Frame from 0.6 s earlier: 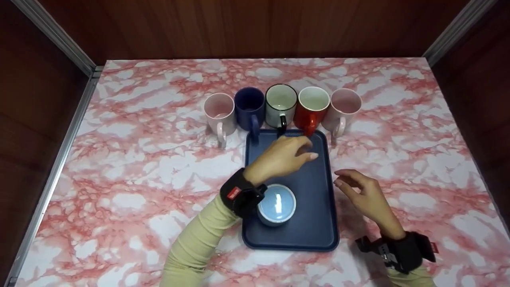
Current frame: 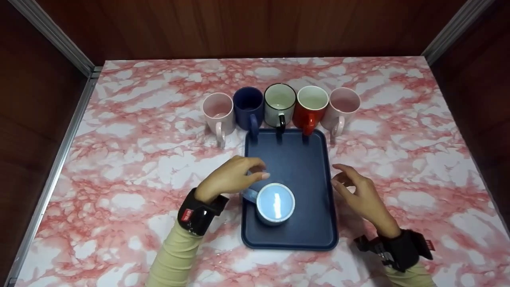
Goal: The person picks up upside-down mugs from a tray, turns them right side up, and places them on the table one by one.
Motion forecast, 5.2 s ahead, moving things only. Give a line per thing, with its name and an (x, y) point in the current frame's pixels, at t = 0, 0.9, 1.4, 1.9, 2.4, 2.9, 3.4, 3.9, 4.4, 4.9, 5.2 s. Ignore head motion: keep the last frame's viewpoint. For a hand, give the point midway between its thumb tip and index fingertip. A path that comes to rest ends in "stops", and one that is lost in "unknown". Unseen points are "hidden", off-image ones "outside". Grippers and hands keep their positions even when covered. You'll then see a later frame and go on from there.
light blue mug: (275, 204) (276, 205) (279, 207) (285, 206) (291, 200) (295, 191) (302, 181) (308, 175) (311, 166) (317, 162) (322, 160)
left hand: (272, 170) (259, 198) (261, 204) (265, 207) (273, 203) (277, 197) (285, 192) (289, 188) (294, 180) (299, 178) (303, 178)
right hand: (336, 172) (311, 185) (310, 196) (310, 204) (312, 214) (304, 222) (296, 212) (295, 202) (300, 192) (308, 186) (316, 185)

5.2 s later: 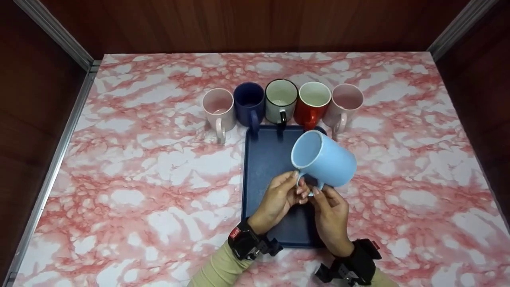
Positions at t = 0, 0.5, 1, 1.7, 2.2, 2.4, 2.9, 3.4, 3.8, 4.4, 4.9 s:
light blue mug: (324, 159) (329, 157) (325, 158) (340, 155) (370, 148) (374, 145) (383, 130) (382, 120) (378, 116) (376, 111) (375, 109)
left hand: (304, 177) (311, 177) (311, 182) (296, 176) (278, 169) (275, 168) (267, 171) (262, 170) (255, 170) (261, 168) (271, 158)
right hand: (317, 183) (328, 183) (330, 184) (354, 179) (384, 169) (387, 166) (395, 146) (395, 133) (391, 129) (387, 123) (385, 123)

